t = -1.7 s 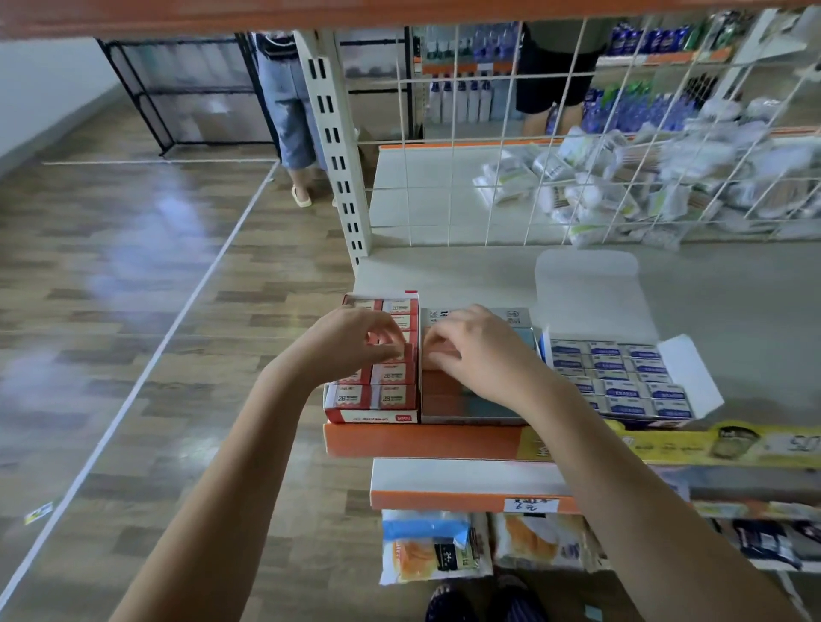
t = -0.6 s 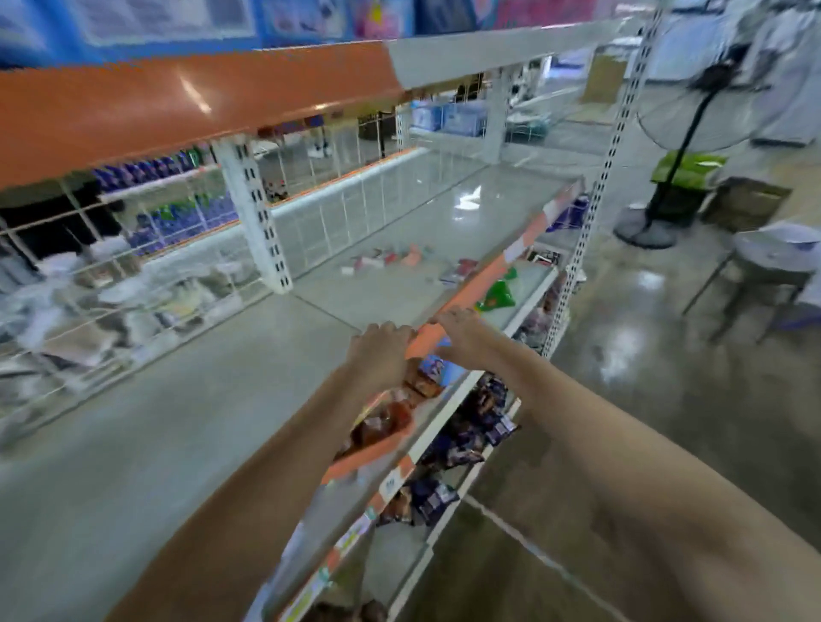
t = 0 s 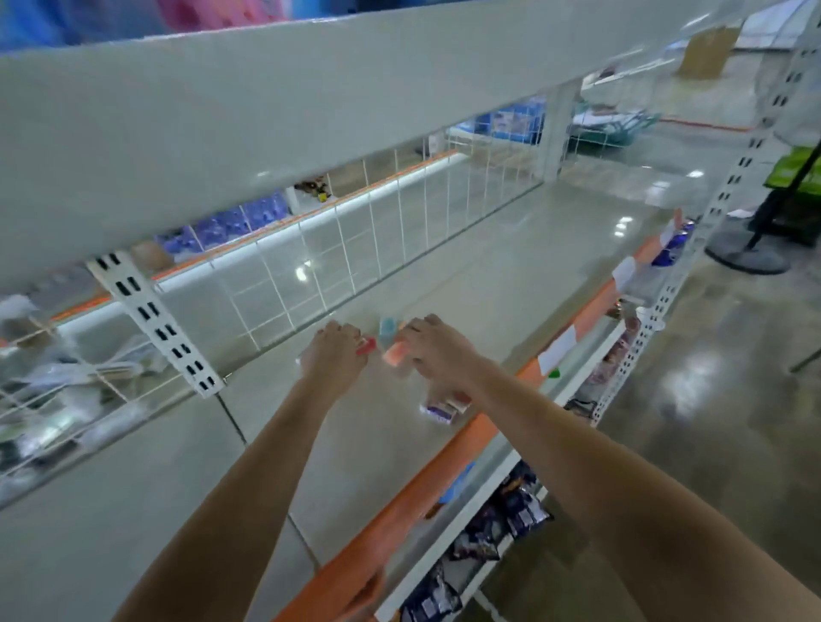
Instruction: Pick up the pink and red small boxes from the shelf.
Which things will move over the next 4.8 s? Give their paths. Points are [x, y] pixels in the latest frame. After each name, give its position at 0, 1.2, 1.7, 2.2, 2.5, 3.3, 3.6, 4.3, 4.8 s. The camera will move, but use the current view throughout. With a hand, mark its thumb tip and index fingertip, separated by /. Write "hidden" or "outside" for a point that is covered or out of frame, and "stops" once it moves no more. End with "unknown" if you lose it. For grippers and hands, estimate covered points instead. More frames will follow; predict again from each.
right hand: [415, 354]/[401, 335] outside unknown

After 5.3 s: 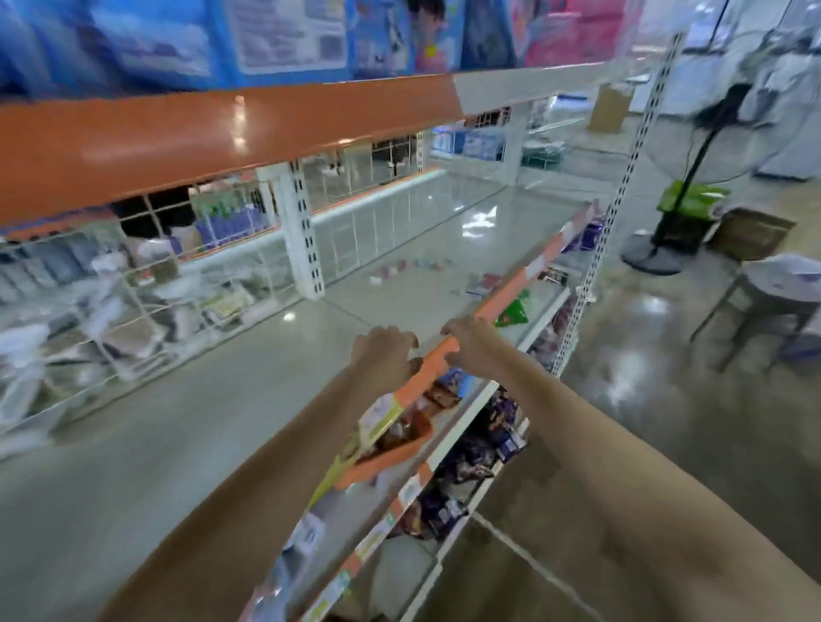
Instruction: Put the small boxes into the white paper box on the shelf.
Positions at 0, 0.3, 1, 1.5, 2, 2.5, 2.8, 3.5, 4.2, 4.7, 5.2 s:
light blue eraser: [419, 263] [419, 263] [422, 261] [409, 270] [354, 360] outside outside outside outside outside outside
light blue eraser: hidden [451, 254] [453, 256] [441, 250] [373, 337] outside outside outside outside outside outside
left hand: [422, 356]/[415, 341] [427, 296]/[421, 283] [429, 261]/[418, 255] [422, 274]/[406, 265] [351, 357]/[346, 352] outside unknown
right hand: [447, 355]/[445, 329] [457, 293]/[456, 275] [449, 259]/[445, 252] [441, 254]/[431, 254] [370, 335]/[362, 342] outside outside outside outside outside outside

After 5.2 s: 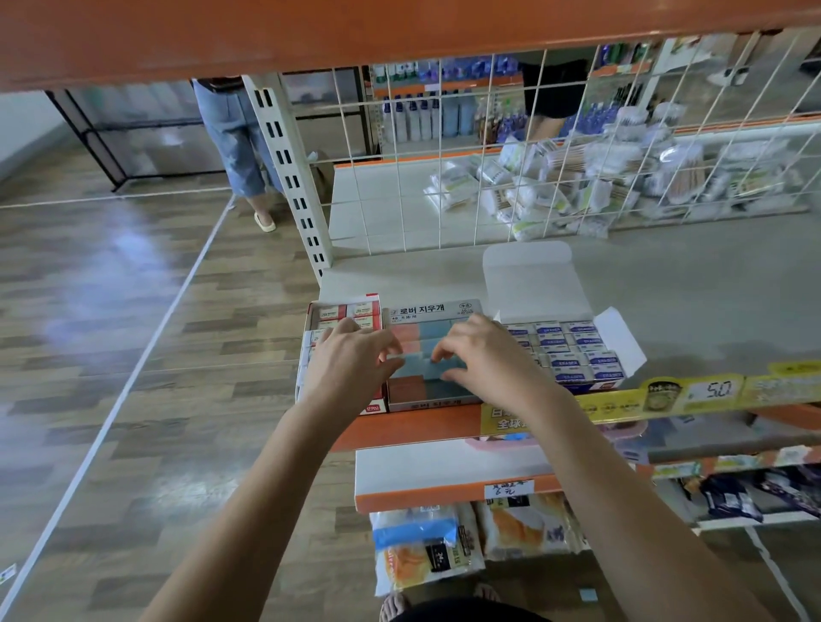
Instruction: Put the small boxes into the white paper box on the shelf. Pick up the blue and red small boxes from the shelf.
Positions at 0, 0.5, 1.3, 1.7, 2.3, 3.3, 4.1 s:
light blue eraser: [408, 367] [410, 369] [411, 368] [425, 368] hidden hidden hidden
left hand: [406, 349]/[399, 340] [428, 365]/[414, 347] [423, 365]/[416, 344] [439, 342]/[429, 331] outside outside outside
right hand: [434, 368]/[427, 349] [436, 365]/[427, 349] [437, 364]/[430, 348] [441, 351]/[438, 336] outside outside outside

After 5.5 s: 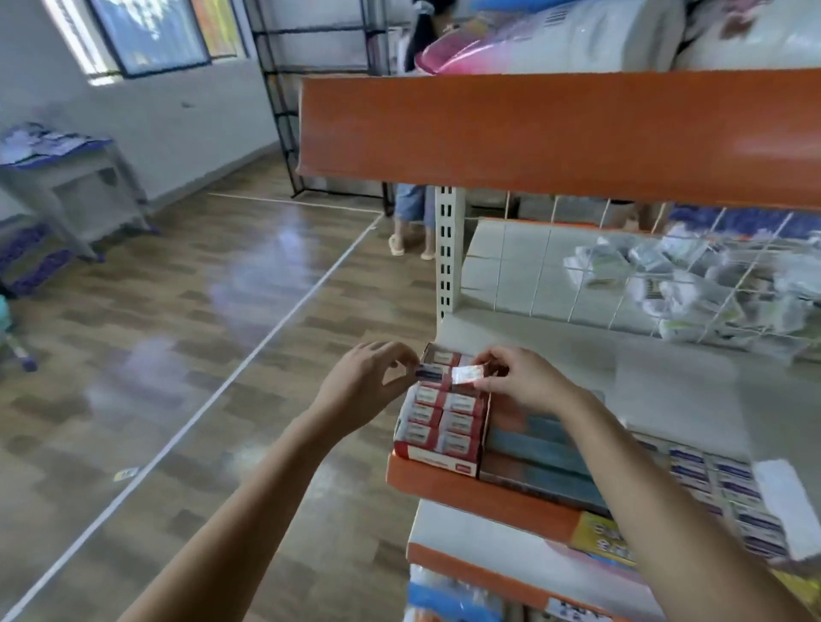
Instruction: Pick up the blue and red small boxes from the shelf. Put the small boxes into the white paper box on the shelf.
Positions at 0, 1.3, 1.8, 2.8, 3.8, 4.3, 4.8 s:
blue and white boxed eraser: [430, 373] [698, 468] [718, 473] hidden hidden hidden hidden
pink eraser: outside outside outside outside outside outside [612, 501]
red and white boxed eraser: outside outside outside outside outside outside [704, 468]
left hand: [417, 379]/[415, 365] [731, 478]/[725, 462] [746, 487]/[743, 481] outside outside outside [614, 521]/[591, 485]
right hand: [474, 380]/[469, 364] [811, 489]/[791, 460] [806, 486]/[787, 460] outside outside outside [713, 452]/[698, 464]

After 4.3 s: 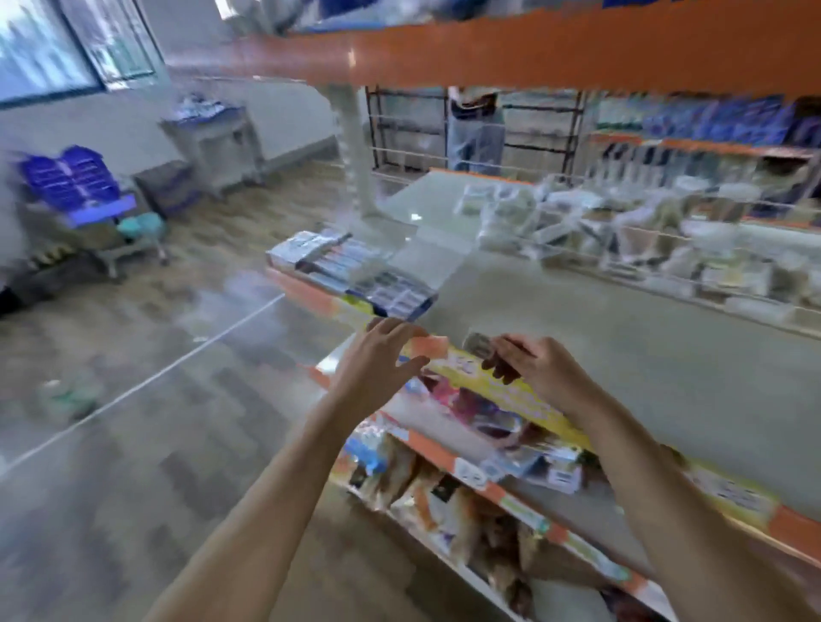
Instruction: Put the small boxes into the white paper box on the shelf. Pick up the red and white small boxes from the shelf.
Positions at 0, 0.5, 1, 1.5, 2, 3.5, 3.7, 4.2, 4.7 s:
pink eraser: [428, 346] [313, 262] [287, 211] [303, 209] [306, 234] hidden hidden hidden hidden
red and white boxed eraser: [481, 346] [353, 249] [325, 222] [327, 229] hidden hidden hidden hidden hidden
left hand: [422, 361]/[419, 338] [316, 275]/[316, 261] [291, 224]/[295, 212] [308, 221]/[317, 210] [311, 248]/[325, 239] [423, 261]/[445, 255] [534, 331]/[561, 320] outside outside
right hand: [496, 342]/[488, 367] [361, 243]/[354, 249] [330, 217]/[332, 221] [334, 227]/[341, 233] [337, 224]/[342, 222] [439, 269]/[452, 260] [551, 352]/[574, 347] outside outside

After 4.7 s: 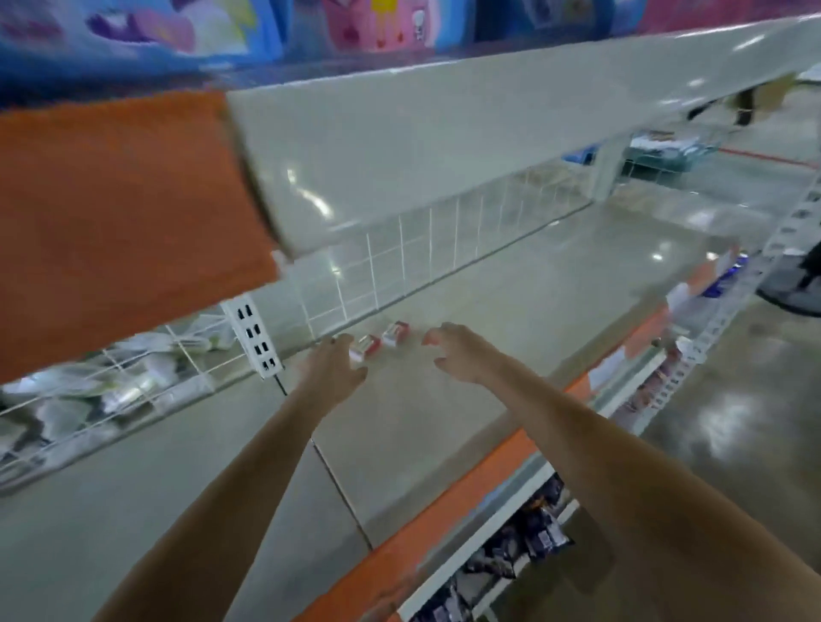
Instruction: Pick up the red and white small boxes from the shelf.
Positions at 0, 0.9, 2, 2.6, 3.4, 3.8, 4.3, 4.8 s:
red and white boxed eraser: [364, 348] [255, 441] hidden hidden hidden hidden hidden hidden
red and white boxed eraser: [395, 333] [295, 397] hidden hidden hidden hidden hidden hidden
left hand: [362, 366]/[350, 335] [257, 458]/[244, 431] unknown
right hand: [439, 355]/[424, 336] [307, 400]/[293, 384] unknown

